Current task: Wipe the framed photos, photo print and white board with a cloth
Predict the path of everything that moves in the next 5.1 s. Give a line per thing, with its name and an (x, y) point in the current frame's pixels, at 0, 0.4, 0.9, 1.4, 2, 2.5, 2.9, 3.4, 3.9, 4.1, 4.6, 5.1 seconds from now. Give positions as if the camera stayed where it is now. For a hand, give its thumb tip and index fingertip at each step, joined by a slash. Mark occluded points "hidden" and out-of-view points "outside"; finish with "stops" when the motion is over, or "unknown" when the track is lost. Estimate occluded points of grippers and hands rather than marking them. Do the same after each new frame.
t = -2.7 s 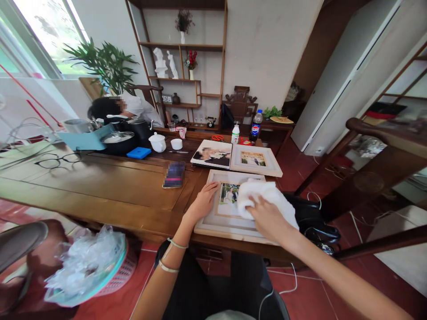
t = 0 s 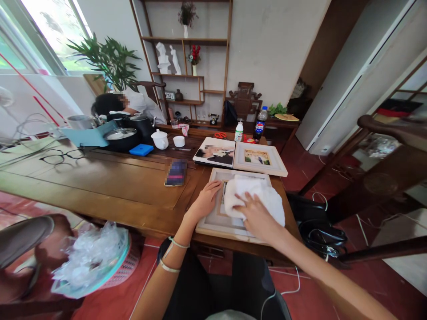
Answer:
white cloth: (253, 199) (254, 202) (243, 215) (276, 220) (258, 188) (262, 192) (257, 193) (257, 188) (250, 219) (247, 225) (238, 173) (270, 178)
right hand: (250, 220)/(232, 209) (257, 222)/(236, 211) (223, 229)/(215, 216) (274, 246)/(253, 234) (256, 204)/(240, 195) (267, 210)/(250, 196) (257, 212)/(238, 201) (261, 205)/(245, 191) (245, 241)/(227, 232) (248, 251)/(225, 239) (236, 183)/(223, 177) (267, 190)/(254, 183)

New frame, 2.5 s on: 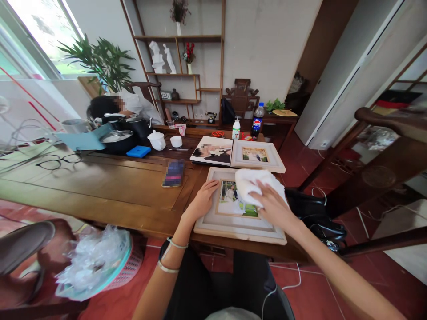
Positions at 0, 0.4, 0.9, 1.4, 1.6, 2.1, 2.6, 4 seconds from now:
white cloth: (260, 189) (254, 190) (254, 186) (247, 217) (244, 223) (234, 171) (268, 175) (249, 218)
right hand: (265, 207)/(248, 194) (254, 209)/(235, 199) (259, 202)/(242, 189) (242, 239)/(224, 231) (245, 249)/(223, 238) (233, 181)/(220, 176) (264, 187)/(252, 181) (255, 244)/(230, 230)

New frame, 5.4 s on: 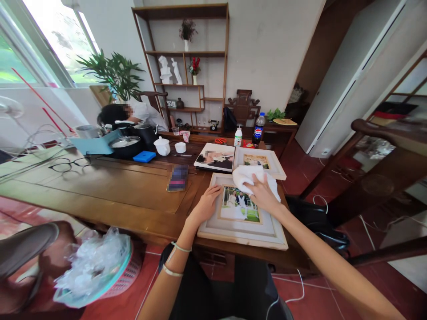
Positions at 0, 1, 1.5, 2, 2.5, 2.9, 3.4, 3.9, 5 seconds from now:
white cloth: (255, 182) (251, 192) (254, 209) (251, 191) (253, 204) (239, 223) (278, 222) (268, 186) (237, 176)
right hand: (254, 194)/(242, 184) (254, 207)/(237, 198) (263, 232)/(243, 218) (252, 208)/(235, 199) (248, 223)/(233, 209) (224, 242)/(212, 228) (277, 246)/(257, 236) (266, 200)/(254, 191) (231, 188)/(220, 182)

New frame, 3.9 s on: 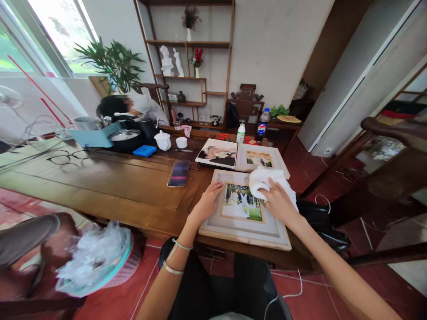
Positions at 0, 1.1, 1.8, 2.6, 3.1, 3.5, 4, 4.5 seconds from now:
white cloth: (272, 185) (240, 174) (265, 203) (260, 182) (256, 208) (261, 181) (257, 210) (250, 195)
right hand: (269, 199)/(257, 189) (233, 186)/(222, 180) (267, 226)/(247, 218) (256, 197)/(242, 185) (261, 232)/(239, 218) (257, 195)/(243, 184) (260, 234)/(237, 218) (240, 211)/(228, 201)

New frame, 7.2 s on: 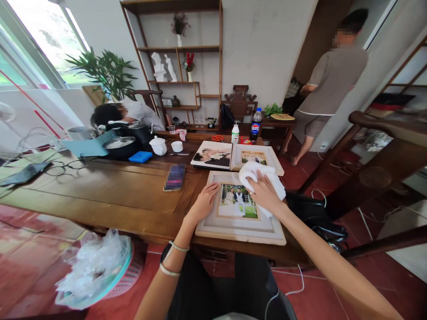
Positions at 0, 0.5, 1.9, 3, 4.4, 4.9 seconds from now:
white cloth: (261, 180) (251, 222) (245, 204) (236, 175) (259, 176) (249, 217)
right hand: (252, 190)/(246, 178) (243, 246)/(224, 231) (236, 221)/(223, 212) (237, 184)/(225, 180) (259, 188)/(247, 179) (260, 241)/(235, 231)

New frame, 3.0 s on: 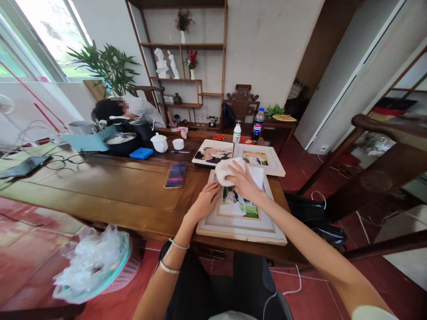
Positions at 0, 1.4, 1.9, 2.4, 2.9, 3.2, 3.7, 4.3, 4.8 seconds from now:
white cloth: (238, 174) (261, 176) (250, 217) (258, 189) (255, 210) (262, 179) (254, 226) (257, 210) (263, 179)
right hand: (238, 184)/(226, 180) (261, 189)/(249, 179) (261, 241)/(236, 230) (258, 205)/(242, 195) (259, 233)/(237, 219) (262, 193)/(249, 183) (256, 254)/(235, 240) (253, 231)/(236, 219) (269, 194)/(251, 187)

